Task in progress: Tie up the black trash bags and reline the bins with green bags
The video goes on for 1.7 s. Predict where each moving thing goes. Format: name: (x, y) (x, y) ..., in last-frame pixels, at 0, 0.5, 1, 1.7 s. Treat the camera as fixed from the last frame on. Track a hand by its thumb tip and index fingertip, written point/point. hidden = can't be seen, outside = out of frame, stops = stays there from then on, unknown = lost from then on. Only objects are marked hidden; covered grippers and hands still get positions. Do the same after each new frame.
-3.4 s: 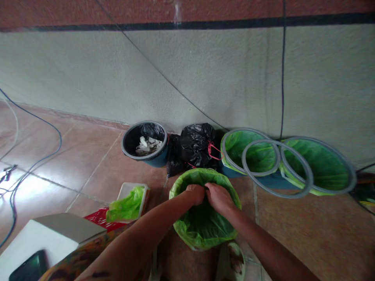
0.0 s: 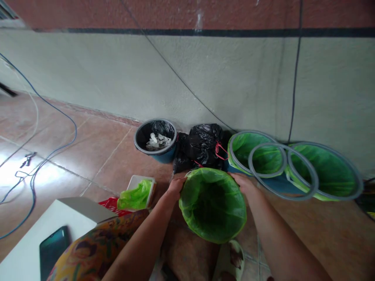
round plastic bin: (213, 210) (213, 211) (214, 212) (213, 219)
left hand: (189, 180)/(191, 181) (188, 180)/(189, 181) (190, 195)/(184, 187) (185, 204)/(183, 197)
right hand: (227, 172)/(227, 178) (231, 171)/(227, 173) (226, 177)/(228, 172) (240, 220)/(242, 225)

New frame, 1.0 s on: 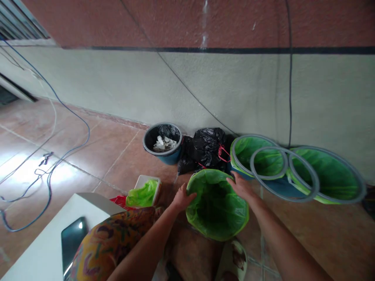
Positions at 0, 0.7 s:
left hand: (194, 193)/(188, 186) (190, 201)/(188, 195)
right hand: (229, 177)/(231, 172) (241, 218)/(244, 223)

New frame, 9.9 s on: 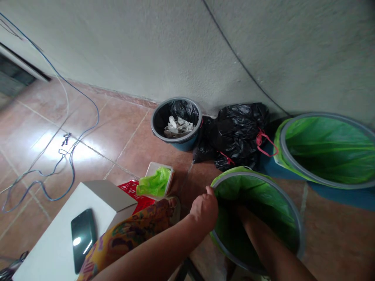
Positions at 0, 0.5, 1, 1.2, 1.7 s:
green trash bag: (255, 215) (254, 217) (253, 220) (249, 223) (245, 225)
gray plastic rim ring: (257, 222) (253, 220) (254, 222) (250, 222) (247, 225)
round plastic bin: (255, 227) (253, 225) (253, 227) (249, 228) (245, 231)

